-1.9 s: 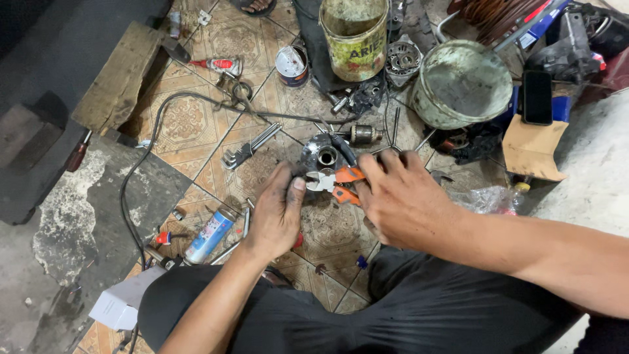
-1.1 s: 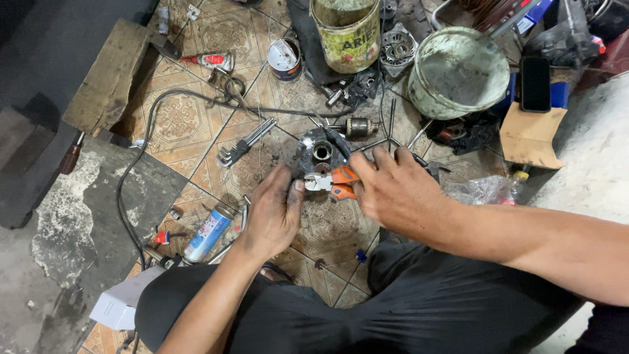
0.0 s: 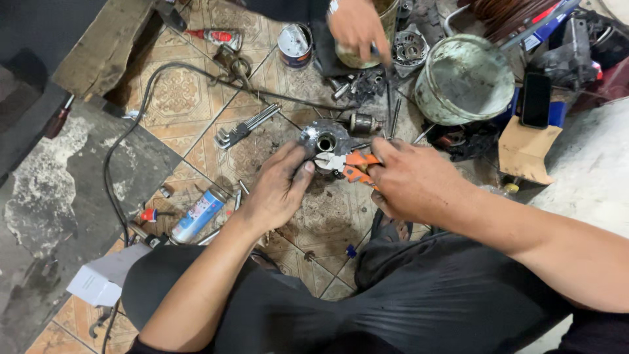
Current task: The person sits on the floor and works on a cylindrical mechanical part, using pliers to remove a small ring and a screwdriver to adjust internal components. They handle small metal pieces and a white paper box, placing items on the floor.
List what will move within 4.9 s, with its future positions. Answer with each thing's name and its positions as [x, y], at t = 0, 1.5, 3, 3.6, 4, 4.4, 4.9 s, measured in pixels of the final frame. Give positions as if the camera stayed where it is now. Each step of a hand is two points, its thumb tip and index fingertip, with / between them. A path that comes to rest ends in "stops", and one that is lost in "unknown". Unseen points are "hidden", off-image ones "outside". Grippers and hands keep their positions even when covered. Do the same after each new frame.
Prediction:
orange-handled pliers: [348, 164] [334, 127] stops
small dark metal part with ring: [316, 159] [299, 136] [326, 161] [331, 160] [334, 163] stops
left hand: [309, 167]/[308, 160] [297, 143]/[304, 144] [320, 165]/[331, 161] [322, 171]/[329, 162] [326, 178]/[329, 164] stops
right hand: [381, 200]/[384, 180] [333, 110]/[329, 99] [335, 154]/[330, 156] [339, 152]/[335, 154] [341, 156]/[335, 155] stops

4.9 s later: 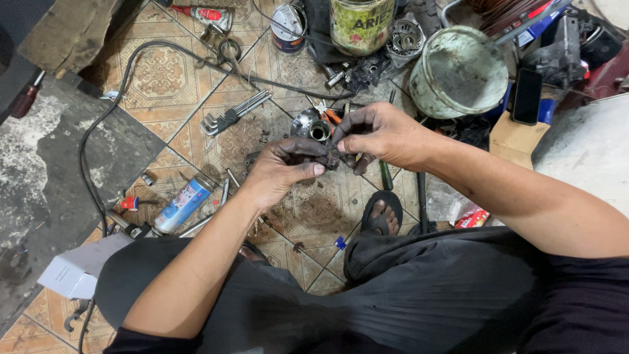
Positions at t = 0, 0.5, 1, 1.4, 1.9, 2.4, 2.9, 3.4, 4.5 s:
left hand: [322, 172]/[322, 154] [322, 166]/[324, 145] [323, 165]/[321, 149] [320, 162]/[320, 149] [320, 160]/[323, 144] [319, 161]/[322, 149] [318, 163]/[324, 151] [319, 166]/[324, 155] [319, 159]/[323, 149]

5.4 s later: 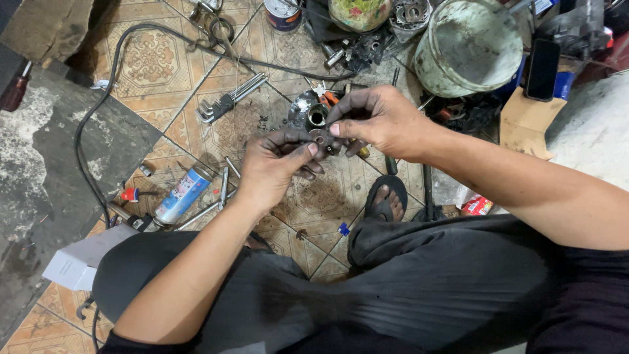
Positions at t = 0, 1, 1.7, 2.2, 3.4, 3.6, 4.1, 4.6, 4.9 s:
left hand: [313, 148]/[316, 143] [295, 169]/[293, 163] [300, 191]/[291, 191] [282, 194]/[281, 190] [293, 214]/[289, 206] [298, 224]/[294, 224] [299, 223]/[296, 222] [303, 194]/[301, 191] [290, 169]/[290, 159]
right hand: [334, 130]/[328, 126] [370, 136]/[364, 128] [307, 203]/[303, 198] [311, 196]/[305, 191] [314, 202]/[312, 197] [314, 203]/[312, 196] [314, 204]/[312, 196] [327, 196]/[326, 186] [352, 154]/[348, 140]

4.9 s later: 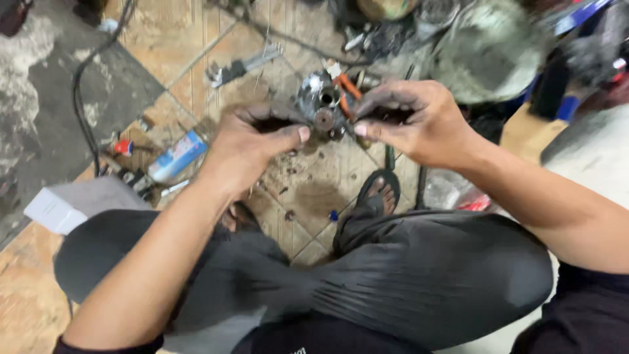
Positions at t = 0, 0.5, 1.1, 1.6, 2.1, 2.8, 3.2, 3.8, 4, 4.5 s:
small dark metal part with ring: hidden [322, 125] [307, 143] [312, 153] [309, 153] [309, 156] [309, 156] [316, 146] [316, 139] [314, 133]
left hand: [302, 137]/[303, 127] [302, 125]/[302, 113] [296, 159]/[293, 152] [299, 169]/[299, 166] [300, 171]/[298, 166] [300, 170]/[298, 169] [297, 176]/[299, 166] [312, 163]/[306, 149] [309, 158]/[308, 141] [303, 146]/[301, 130]
right hand: [365, 132]/[364, 117] [344, 134]/[339, 114] [324, 155]/[314, 138] [328, 167]/[316, 143] [321, 165]/[312, 143] [322, 171]/[311, 149] [322, 170]/[313, 149] [324, 161]/[319, 142] [323, 154]/[322, 134] [322, 142]/[318, 125]

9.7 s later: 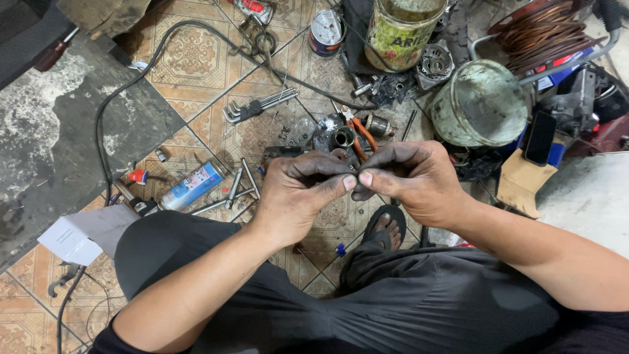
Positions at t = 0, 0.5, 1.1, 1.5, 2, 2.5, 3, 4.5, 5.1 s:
left hand: [351, 185]/[353, 176] [350, 183]/[352, 175] [348, 181]/[350, 170] [335, 173]/[336, 166] [341, 155]/[340, 149] [317, 146]/[318, 144] [343, 130]/[339, 129] [341, 107]/[343, 98] [342, 112]/[347, 103]
right hand: [366, 180]/[360, 175] [366, 177]/[359, 173] [369, 174]/[360, 167] [392, 152]/[387, 147] [421, 137]/[412, 130] [425, 130]/[418, 123] [374, 142]/[372, 136] [358, 114]/[359, 110] [355, 111]/[354, 105]

